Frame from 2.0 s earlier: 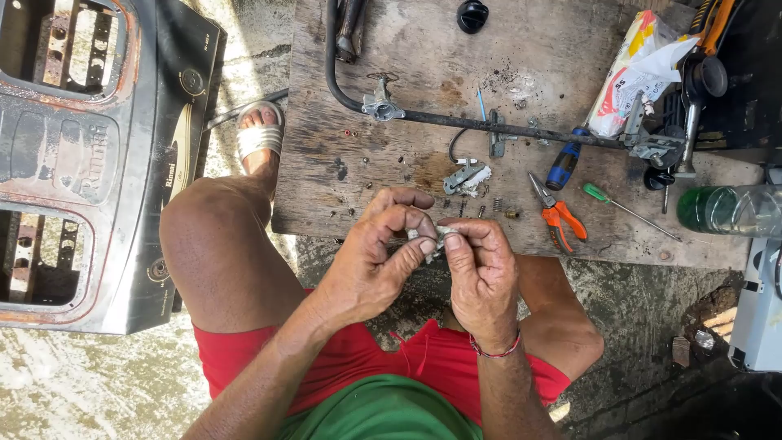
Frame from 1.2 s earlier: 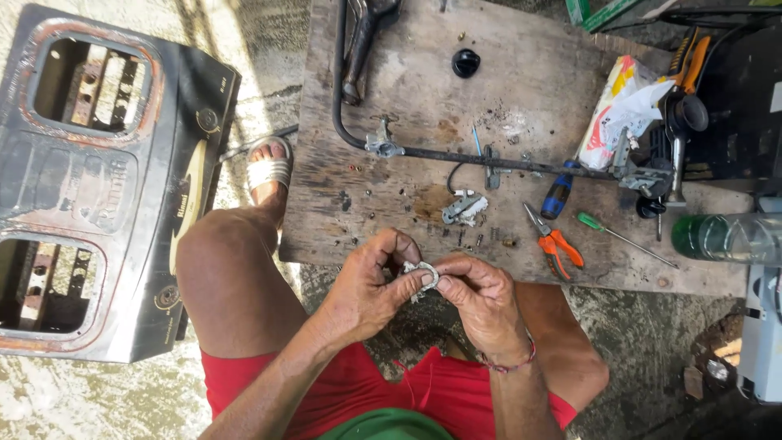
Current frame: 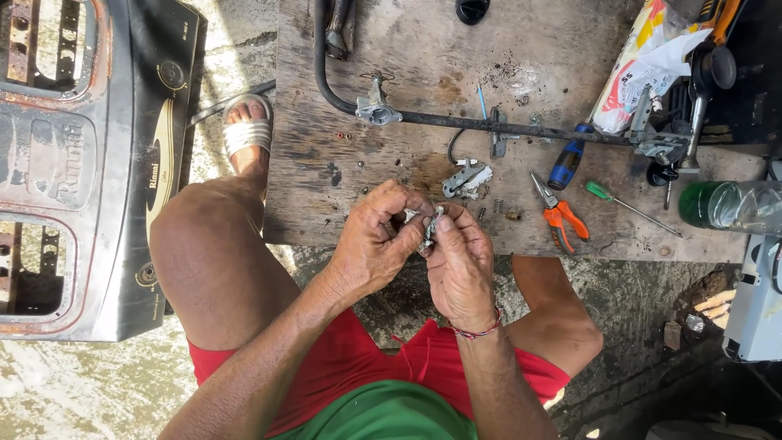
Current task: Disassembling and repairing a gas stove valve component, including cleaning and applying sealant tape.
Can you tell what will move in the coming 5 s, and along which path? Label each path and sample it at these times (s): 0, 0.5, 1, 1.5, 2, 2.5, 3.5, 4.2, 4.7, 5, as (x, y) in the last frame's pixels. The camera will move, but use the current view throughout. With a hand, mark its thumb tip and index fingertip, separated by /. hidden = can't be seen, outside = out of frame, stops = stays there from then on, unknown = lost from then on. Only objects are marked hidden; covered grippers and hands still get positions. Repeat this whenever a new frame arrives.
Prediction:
crumpled soiled tissue: (425, 226) (412, 217) (427, 231) (413, 229) (428, 258) (432, 267) (456, 310) (407, 251) (407, 273) (430, 288)
small red O-ring: hidden (429, 216) hidden hidden hidden (319, 130) stops
left hand: (428, 215)/(429, 213) (421, 217)/(424, 208) (423, 233)/(421, 226) (352, 169)/(351, 171) (312, 119)/(312, 117) (416, 361)/(464, 333) (343, 261)/(416, 248) (324, 261)/(415, 219) (408, 294)/(445, 289) (403, 357)/(415, 290)
right hand: (443, 215)/(436, 205) (440, 219)/(431, 207) (435, 230)/(430, 228) (436, 225)/(431, 219) (451, 263)/(446, 251) (447, 288)/(446, 267) (474, 330)/(489, 326) (414, 265)/(416, 259) (412, 310)/(410, 287) (447, 301)/(441, 282)

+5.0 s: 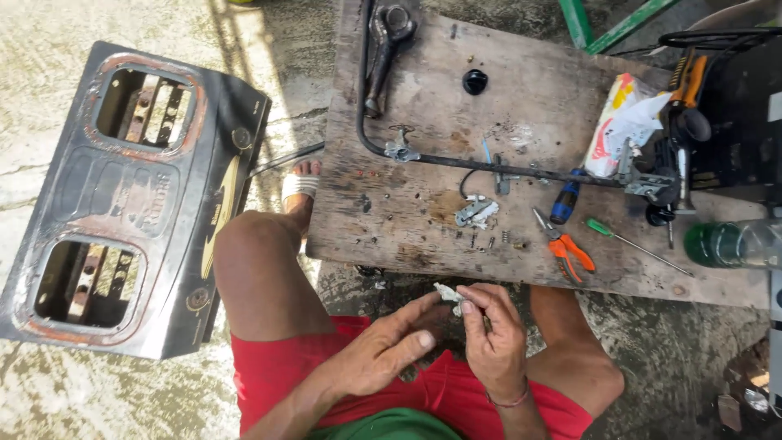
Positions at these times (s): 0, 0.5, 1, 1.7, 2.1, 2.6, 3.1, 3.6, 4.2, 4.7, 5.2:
crumpled soiled tissue: (450, 296) (445, 359) (466, 318) (488, 204) (529, 201) (520, 229) (520, 188) (536, 191) stops
white tissue scrap: (485, 214) (485, 214) (485, 214) (485, 214) (520, 209) (506, 233) (523, 179) (529, 185) stops
igniter electrode bracket with wire: (472, 210) (472, 210) (472, 210) (480, 203) (478, 205) (458, 215) (448, 218) (447, 214) (457, 200) (472, 182) (472, 182)
rectangular metal valve plate: (500, 176) (500, 176) (500, 176) (500, 176) (500, 176) (500, 176) (500, 176) (495, 208) (503, 221) (486, 209) (484, 212)
small metal valve stem: (512, 178) (512, 178) (512, 178) (512, 178) (512, 178) (512, 178) (512, 178) (505, 207) (517, 221) (485, 210) (494, 216)
left hand: (425, 340)/(437, 297) (418, 375)/(441, 370) (452, 355)/(445, 309) (460, 223)/(465, 215) (471, 228)/(459, 216) (439, 233)/(444, 217) (425, 238)/(433, 224) (424, 228)/(433, 217) (470, 235)/(463, 204) (483, 243)/(481, 215) (478, 243)/(474, 219)
right hand: (464, 307)/(459, 290) (446, 381)/(433, 370) (462, 343)/(458, 325) (478, 230)/(483, 213) (517, 229)/(519, 223) (517, 250)/(515, 240) (506, 206)/(516, 191) (508, 214)/(505, 209) (522, 220)/(520, 214) (505, 231)/(499, 226) (493, 235)/(492, 223)

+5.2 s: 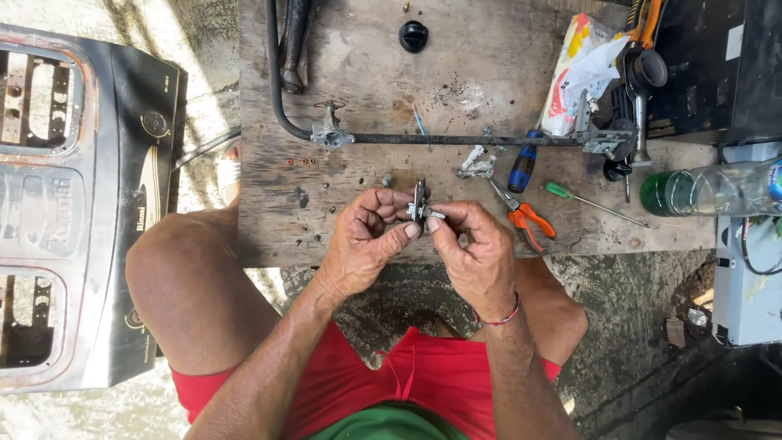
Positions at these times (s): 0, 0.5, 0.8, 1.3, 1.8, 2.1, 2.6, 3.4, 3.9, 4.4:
rectangular metal valve plate: (419, 204) (418, 205) (421, 209) (412, 210) (425, 214) (430, 218) (425, 215) (425, 215) (418, 207) (416, 194)
small metal valve stem: (429, 213) (427, 209) (431, 216) (401, 219) (424, 221) (438, 219) (446, 217) (433, 206) (416, 198) (407, 195)
left hand: (421, 231)/(415, 201) (415, 218)/(407, 204) (418, 223)/(410, 207) (428, 235)/(412, 214) (430, 241)/(418, 220) (429, 245)/(419, 224) (426, 240)/(413, 223) (420, 232)/(419, 211) (415, 216)/(417, 202) (410, 209)/(411, 199)
right hand: (436, 220)/(434, 207) (429, 219)/(433, 202) (427, 218)/(426, 203) (444, 218)/(430, 207) (436, 229)/(438, 228) (448, 227)/(440, 233) (470, 232)/(456, 225) (439, 221)/(432, 213) (427, 221)/(426, 202) (424, 221)/(426, 194)

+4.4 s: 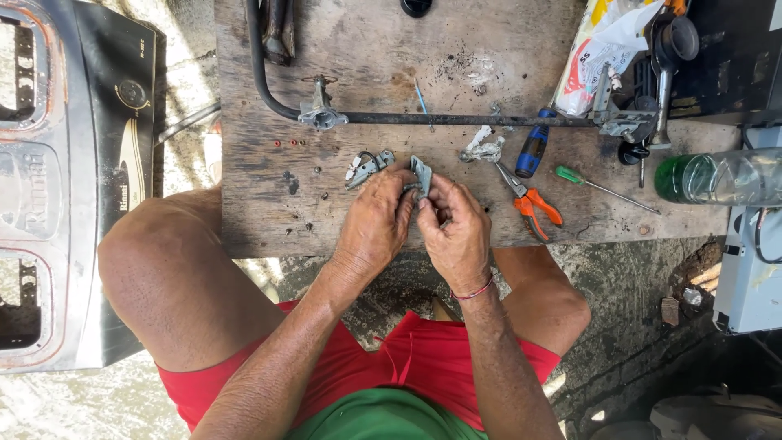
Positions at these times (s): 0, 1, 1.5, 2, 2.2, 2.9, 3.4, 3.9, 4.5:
small metal valve stem: (413, 192) (387, 189) (325, 213) (305, 245) (336, 270) (359, 262) (363, 263) hidden hidden
plastic bottle of green liquid: (725, 177) (725, 177) (725, 177) (630, 288) (445, 371) (406, 412) (418, 396) (459, 377) (466, 370)
left hand: (413, 191)/(416, 180) (383, 203)/(383, 183) (327, 225)/(326, 209) (307, 246)/(313, 256) (326, 251)/(339, 265) (358, 272)/(367, 264) (362, 265)/(367, 280) (367, 269)/(379, 278) (361, 254)/(387, 281)
right hand: (429, 203)/(432, 174) (680, 242)/(695, 248) unknown

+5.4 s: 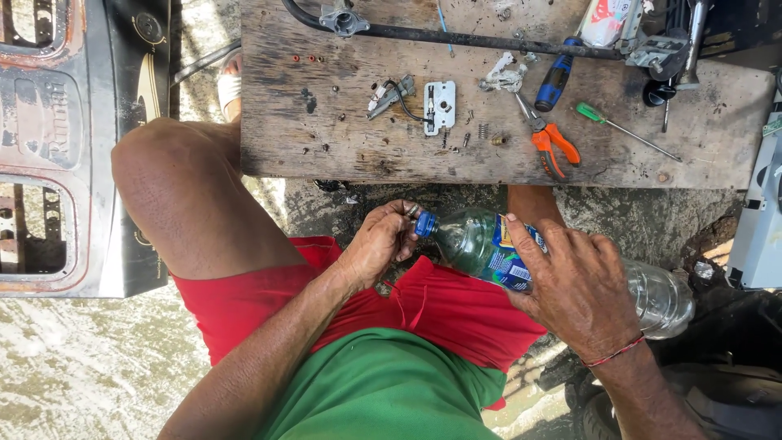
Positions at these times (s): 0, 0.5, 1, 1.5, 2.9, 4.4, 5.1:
crumpled soiled tissue: (507, 78) (507, 78) (507, 78) (507, 78) (527, 93) (438, 165) (429, 172)
white tissue scrap: (501, 65) (501, 65) (501, 65) (501, 65) (532, 63) (429, 178) (417, 143)
small metal valve stem: hidden hidden hidden (404, 201) (396, 193) (424, 164) (425, 182)
plastic bottle of green liquid: (532, 262) (555, 249) outside outside (756, 91) stops
left hand: (404, 224)/(420, 215) (414, 206)/(421, 231) (412, 221)/(417, 230) (405, 212)/(411, 236) (384, 201)/(397, 177) (419, 160)/(420, 154) (417, 177)/(419, 172)
right hand: (513, 296)/(515, 219) (513, 282)/(555, 221) outside outside (528, 96)/(531, 78) (458, 167)/(446, 139) (440, 186)/(430, 173)

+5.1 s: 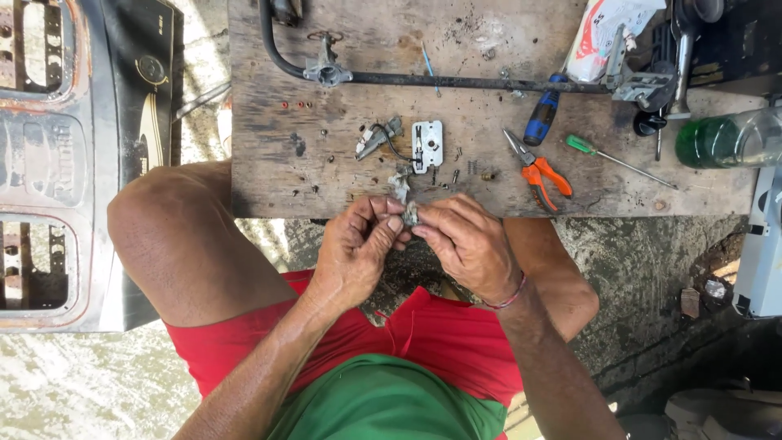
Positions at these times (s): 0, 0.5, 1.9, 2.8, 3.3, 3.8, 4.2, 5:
crumpled soiled tissue: (411, 213) (417, 216) (437, 193) (412, 209) (413, 217) (402, 220) (453, 198) (404, 199)
left hand: (399, 217)/(401, 211) (402, 226)/(405, 214) (414, 226)/(402, 189) (403, 221)/(401, 208) (414, 223)/(404, 208) (408, 219)/(407, 202) (407, 215)/(411, 198) (407, 218)/(408, 208)
right hand: (422, 224)/(412, 212) (431, 231)/(418, 208) (452, 201)/(445, 191) (420, 215)/(421, 210) (427, 221)/(421, 219) (422, 220)/(417, 213) (465, 200)/(457, 195) (422, 210)/(417, 202)

